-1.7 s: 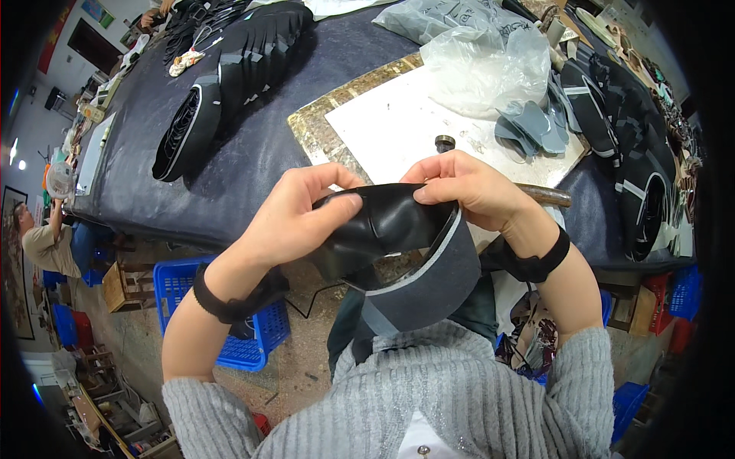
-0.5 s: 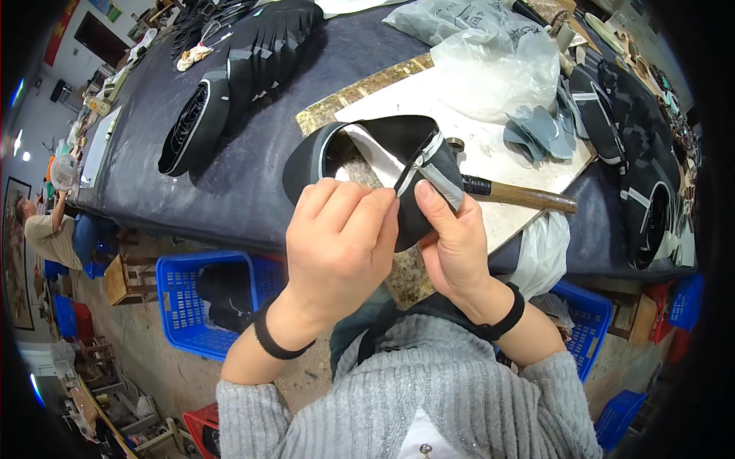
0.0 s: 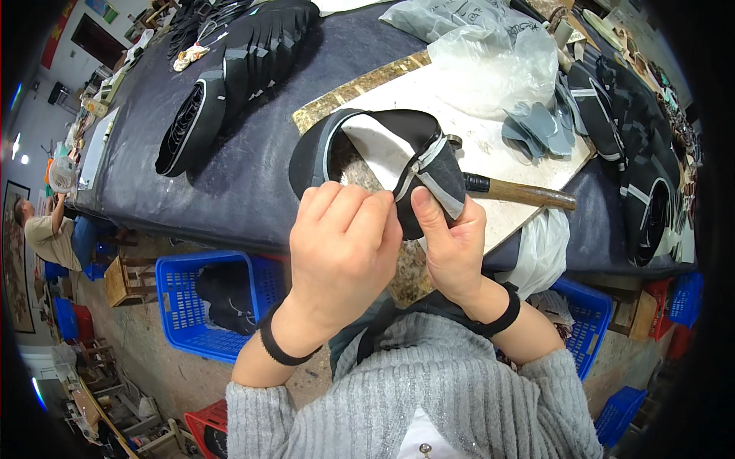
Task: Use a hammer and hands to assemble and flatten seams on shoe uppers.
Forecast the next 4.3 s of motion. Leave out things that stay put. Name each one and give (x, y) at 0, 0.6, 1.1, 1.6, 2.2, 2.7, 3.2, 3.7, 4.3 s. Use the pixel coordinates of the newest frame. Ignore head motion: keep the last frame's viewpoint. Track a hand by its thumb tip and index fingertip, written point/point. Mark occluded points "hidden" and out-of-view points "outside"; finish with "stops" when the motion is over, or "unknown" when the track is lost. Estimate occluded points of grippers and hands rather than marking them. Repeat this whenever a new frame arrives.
black shoe upper with grey trim: (381, 161) (379, 160) (380, 164) (379, 162) (373, 164) (404, 228) (379, 279) (411, 296) (431, 281)
left hand: (385, 211)/(388, 202) (400, 204)/(396, 196) (395, 192)/(399, 194) (391, 181)/(398, 192) (388, 191)/(390, 200) (366, 195)/(378, 181) (364, 224)/(361, 225) (384, 267)/(385, 270) (369, 275)/(369, 266)
right hand: (421, 194)/(408, 183) (425, 190)/(410, 171) (418, 205)/(403, 184) (414, 202)/(399, 184) (416, 197)/(401, 180) (423, 239)/(391, 230) (413, 229)/(407, 218) (423, 245)/(416, 254) (453, 217)/(445, 226)

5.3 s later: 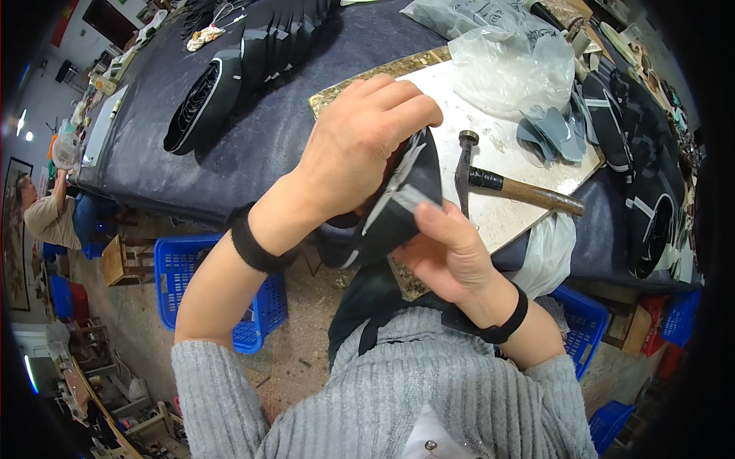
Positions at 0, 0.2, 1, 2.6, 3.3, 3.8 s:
black shoe upper with grey trim: (396, 201) (411, 176) (415, 175) (390, 179) (390, 184) (300, 388)
left hand: (407, 131)/(426, 117) (372, 144)/(382, 131) (380, 208)/(384, 205) (385, 217)/(399, 207) (378, 232)/(389, 226) (266, 402)/(252, 358)
right hand: (436, 197)/(384, 180) (430, 188)/(413, 167) (426, 202)/(422, 192) (427, 236)/(407, 218) (434, 242)/(411, 228) (344, 402)/(321, 368)

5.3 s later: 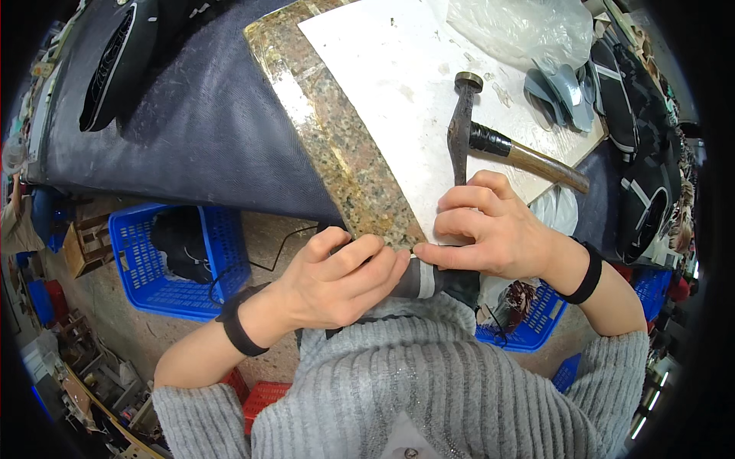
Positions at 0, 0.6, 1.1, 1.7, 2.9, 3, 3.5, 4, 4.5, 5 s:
black shoe upper with grey trim: (419, 279) (422, 276) (414, 283) (413, 285) (407, 284) (403, 290) (408, 286) (403, 291) (337, 361) (237, 168)
wooden-handled hammer: (512, 151) (530, 172) (500, 268) (496, 282) (487, 278) (469, 288) (478, 266) (503, 137) (552, 163) (552, 163)
left hand: (382, 275)/(398, 259) (382, 278)/(403, 260) (385, 276)/(394, 252) (388, 277)/(395, 264) (392, 282)/(382, 273) (389, 285)/(380, 275) (388, 282)/(382, 268) (377, 290)/(366, 284) (306, 372)/(292, 350) (388, 280)/(391, 186)
right hand: (451, 257)/(431, 255) (507, 182)/(508, 136) (475, 277)/(478, 255) (479, 290)/(487, 267) (463, 292)/(485, 265) (459, 298)/(471, 269) (469, 282)/(477, 258) (470, 145)/(477, 95) (407, 372)/(404, 337) (346, 40)/(320, 88)

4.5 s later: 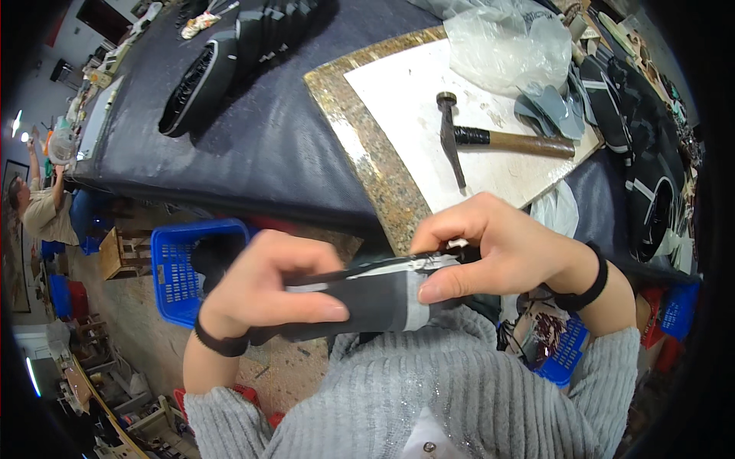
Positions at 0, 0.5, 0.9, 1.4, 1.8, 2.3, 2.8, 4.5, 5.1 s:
black shoe upper with grey trim: (367, 298) (310, 159) (385, 237) (408, 257) (421, 247) (419, 255) (415, 252) (494, 231) (601, 221)
left hand: (341, 313)/(331, 297) (407, 226)/(404, 159) (360, 156)/(358, 157) (372, 177)/(381, 171) (375, 169)/(383, 165) (385, 173)/(401, 160) (386, 183)/(404, 160) (465, 155)/(482, 142) (594, 196)/(584, 183)
right hand: (422, 301)/(420, 278) (378, 85)/(363, 115) (389, 146)/(389, 146) (426, 163)/(422, 173) (438, 160)/(420, 150) (429, 168)/(435, 170) (445, 176)/(425, 172) (529, 167)/(533, 172) (656, 238)/(653, 232)

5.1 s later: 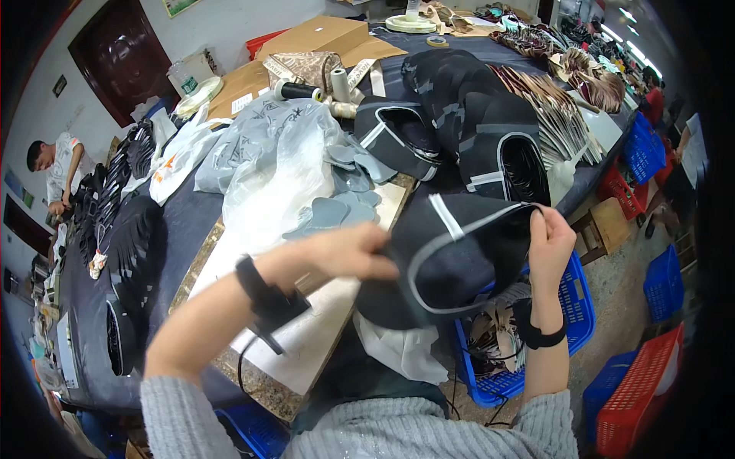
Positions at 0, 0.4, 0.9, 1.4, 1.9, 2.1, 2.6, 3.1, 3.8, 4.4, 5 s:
black shoe upper with grey trim: (448, 258) (430, 158) (409, 144) (389, 131) (373, 143) (392, 131) (387, 140) stops
black shoe upper with grey trim: (122, 335) (122, 335) (122, 335) (122, 335) (122, 335) (122, 335) (122, 335) (118, 341) (57, 364) (161, 285) (179, 277)
left hand: (398, 268)/(388, 260) (405, 106)/(385, 68) (388, 107)/(361, 83) (384, 140)/(383, 138) (368, 105)/(356, 111) (368, 95)/(358, 107) (51, 178)/(59, 165) (126, 306)/(121, 313) (51, 351)/(53, 339) (170, 314)/(169, 312) (156, 307)/(160, 308)
right hand: (531, 205)/(523, 203) (449, 192)/(464, 188) (423, 172)/(438, 139) (388, 175)/(408, 164) (356, 204)/(365, 180) (378, 189)/(382, 168) (401, 199)/(395, 167) (352, 276)/(342, 251) (184, 312)/(166, 272) (155, 255)/(167, 264) (169, 309)/(175, 288)

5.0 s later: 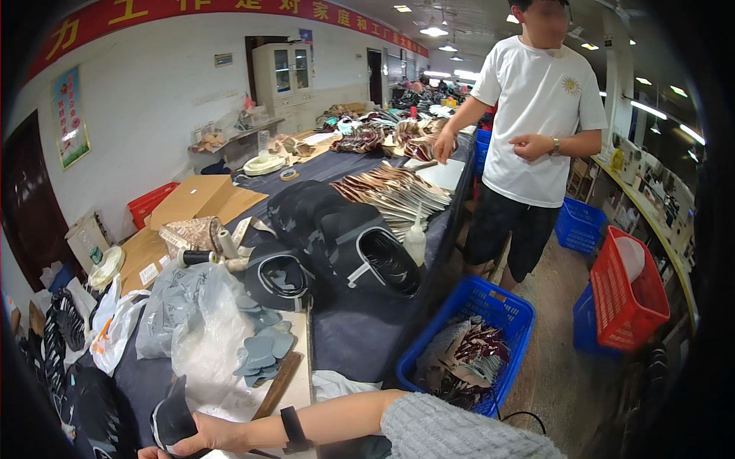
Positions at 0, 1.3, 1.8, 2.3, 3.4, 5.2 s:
black shoe upper with grey trim: (175, 419) (189, 409) (214, 410) (188, 399) (216, 395) (202, 426)
left hand: (161, 452)/(164, 453) (186, 454)/(189, 455) (210, 452)/(208, 452) (176, 452)/(179, 453) unknown
right hand: (175, 449)/(169, 435) (198, 440)/(189, 417) (248, 364)/(266, 330) (206, 430)/(196, 406) (229, 391)/(223, 381) outside/(206, 452)

